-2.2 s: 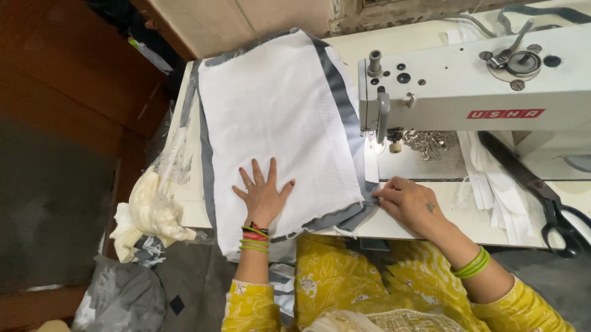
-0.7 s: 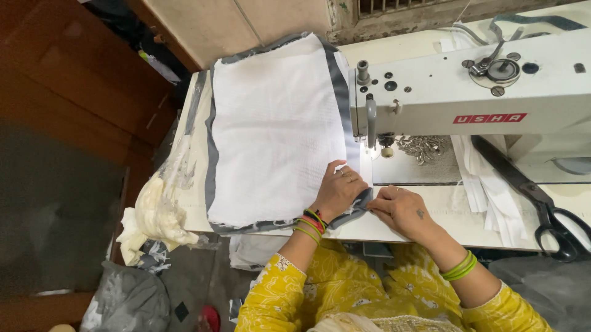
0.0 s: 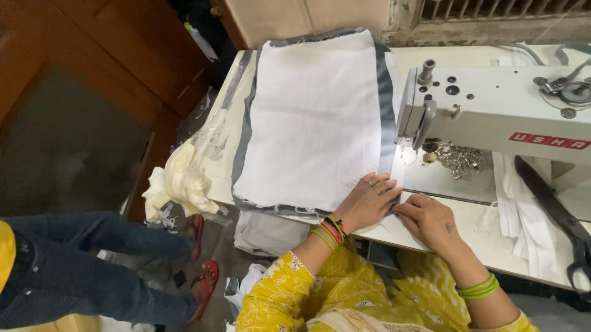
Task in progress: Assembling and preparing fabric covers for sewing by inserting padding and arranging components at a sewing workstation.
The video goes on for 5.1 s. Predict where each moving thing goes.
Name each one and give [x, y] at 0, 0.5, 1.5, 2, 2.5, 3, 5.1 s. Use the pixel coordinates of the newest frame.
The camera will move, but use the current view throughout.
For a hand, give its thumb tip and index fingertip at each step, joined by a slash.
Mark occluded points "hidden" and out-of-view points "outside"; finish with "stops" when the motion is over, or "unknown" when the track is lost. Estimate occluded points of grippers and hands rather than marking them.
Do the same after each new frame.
white and grey fabric cover: [316, 127] [322, 127] [315, 116] [309, 118] [300, 121] [299, 124] [325, 175]
large black tailor's scissors: [565, 224] [565, 224] [565, 224] [575, 231] [575, 227] [422, 233] [586, 243]
left hand: [392, 204]/[398, 191] [394, 210]/[400, 187] [388, 179]/[401, 164] [381, 162]/[398, 152] [372, 168]/[386, 154] [369, 177]/[381, 159] [357, 48]/[355, 50]
right hand: [399, 214]/[398, 209] [405, 214]/[403, 209] [544, 265]/[549, 254] [584, 286]/outside [580, 272]/[587, 272] [459, 247]/[434, 268] [398, 300]/[384, 271]

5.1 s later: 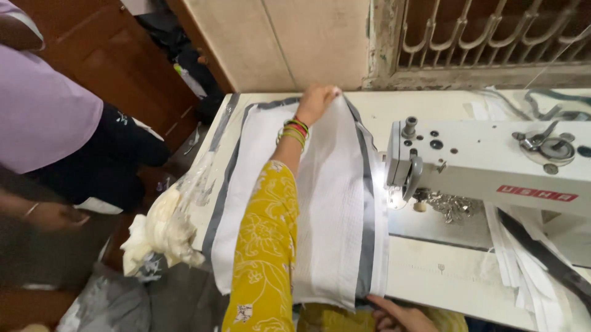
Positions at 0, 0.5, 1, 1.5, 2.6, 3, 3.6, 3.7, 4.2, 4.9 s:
white and grey fabric cover: [312, 205] [261, 172] [223, 221] [319, 269] [313, 252] [314, 256] [314, 259] [316, 258] [314, 259] [309, 257]
right hand: [388, 330]/[373, 300] [366, 301]/[360, 277] [450, 285]/[451, 278] [452, 256]/[453, 249] [420, 261]/[419, 255] [405, 243]/[403, 234] [412, 247]/[410, 240] [429, 242]/[426, 234] [443, 270]/[447, 262] [395, 261]/[401, 250]

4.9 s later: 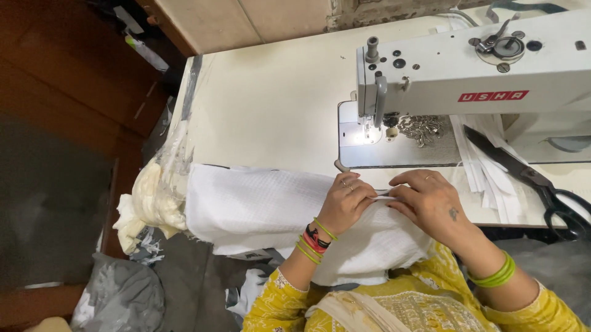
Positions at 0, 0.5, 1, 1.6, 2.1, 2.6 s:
white and grey fabric cover: [305, 217] [296, 217] [306, 236] [306, 239] [296, 207] [143, 111]
left hand: [374, 199]/[372, 197] [371, 203]/[367, 198] [298, 203]/[295, 199] [284, 205]/[280, 200] [202, 194]/[202, 190] [58, 195]/[52, 179]
right hand: [391, 207]/[395, 195] [390, 204]/[393, 199] [390, 218]/[386, 210] [399, 220]/[391, 209] [313, 134]/[306, 128] unknown

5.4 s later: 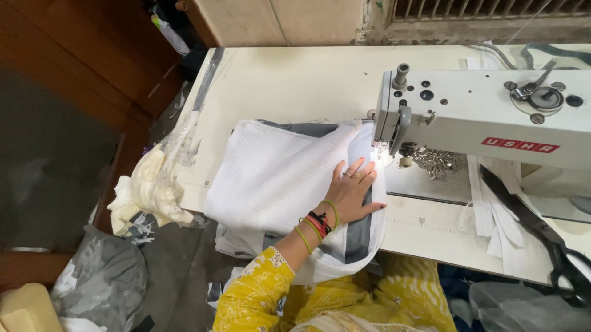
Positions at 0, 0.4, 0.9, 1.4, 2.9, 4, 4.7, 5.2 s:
white and grey fabric cover: [297, 189] [295, 190] [294, 185] [294, 181] [274, 210] [267, 216] [268, 212] [275, 207]
left hand: [382, 205]/[373, 173] [378, 216]/[371, 178] [377, 203]/[370, 165] [378, 187]/[371, 150] [266, 324]/[248, 312] [259, 322]/[257, 322] [252, 314]/[252, 309] [305, 284]/[312, 269]
right hand: [558, 245]/[557, 239] [455, 246]/[452, 236] [459, 240]/[457, 232] [459, 239]/[456, 232] [283, 311]/[279, 293] [314, 281]/[303, 275] [308, 285]/[306, 279] [314, 292]/[309, 286]

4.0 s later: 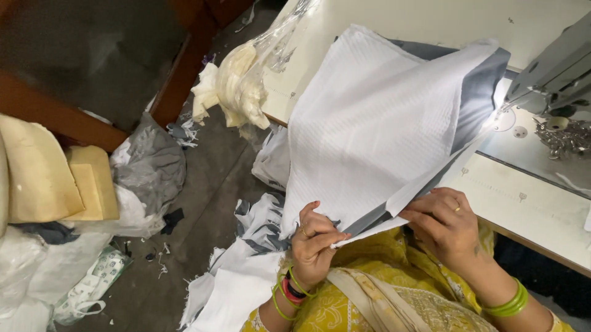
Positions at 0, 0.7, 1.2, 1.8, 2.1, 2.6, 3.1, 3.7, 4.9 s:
white and grey fabric cover: [383, 138] [384, 135] [394, 133] [408, 138] [398, 130] [389, 131] [382, 131] [400, 127] [400, 114]
left hand: [343, 238]/[346, 236] [336, 229]/[339, 224] [396, 220]/[412, 208] [454, 239]/[473, 239] [434, 242]/[449, 244] [431, 243]/[439, 246] [415, 243]/[426, 245] [419, 248]/[424, 246] [453, 208]/[449, 209]
right hand: [409, 220]/[404, 210] [402, 221]/[406, 215] [409, 230]/[414, 221] [431, 207]/[430, 187] [376, 224]/[374, 210] [346, 253]/[341, 241] [368, 266]/[360, 258] [467, 184]/[480, 160] [435, 162]/[438, 141]

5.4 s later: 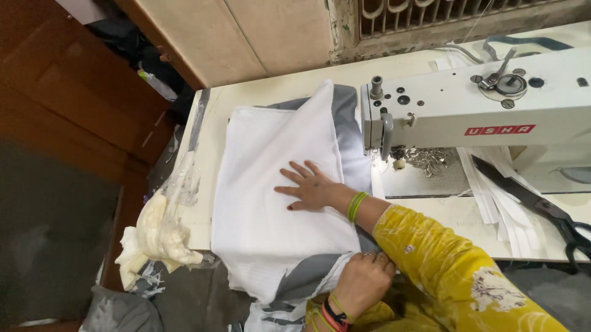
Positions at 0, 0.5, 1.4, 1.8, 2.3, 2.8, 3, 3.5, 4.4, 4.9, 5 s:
white and grey fabric cover: [291, 189] [297, 195] [306, 196] [303, 193] [300, 186] [294, 180] [291, 178] [284, 175] [275, 169] [270, 170] [267, 169]
left hand: [387, 272]/[385, 271] [376, 269]/[380, 252] [387, 272]/[392, 263] [383, 258]/[389, 255] [380, 237]/[387, 232] [373, 212]/[383, 209] [371, 205]/[381, 200] [367, 187]/[375, 179] [364, 183]/[373, 175] [372, 176]/[371, 172] [371, 173]/[370, 169]
right hand: [288, 210]/[275, 190] [334, 193]/[320, 183] [396, 223]/[389, 204] [394, 224]/[388, 206] [397, 224]/[389, 208] [399, 216]/[391, 200] [403, 212]/[397, 197] [357, 218]/[363, 196] [395, 245]/[387, 231] [484, 252]/[481, 233] [527, 257]/[527, 237]

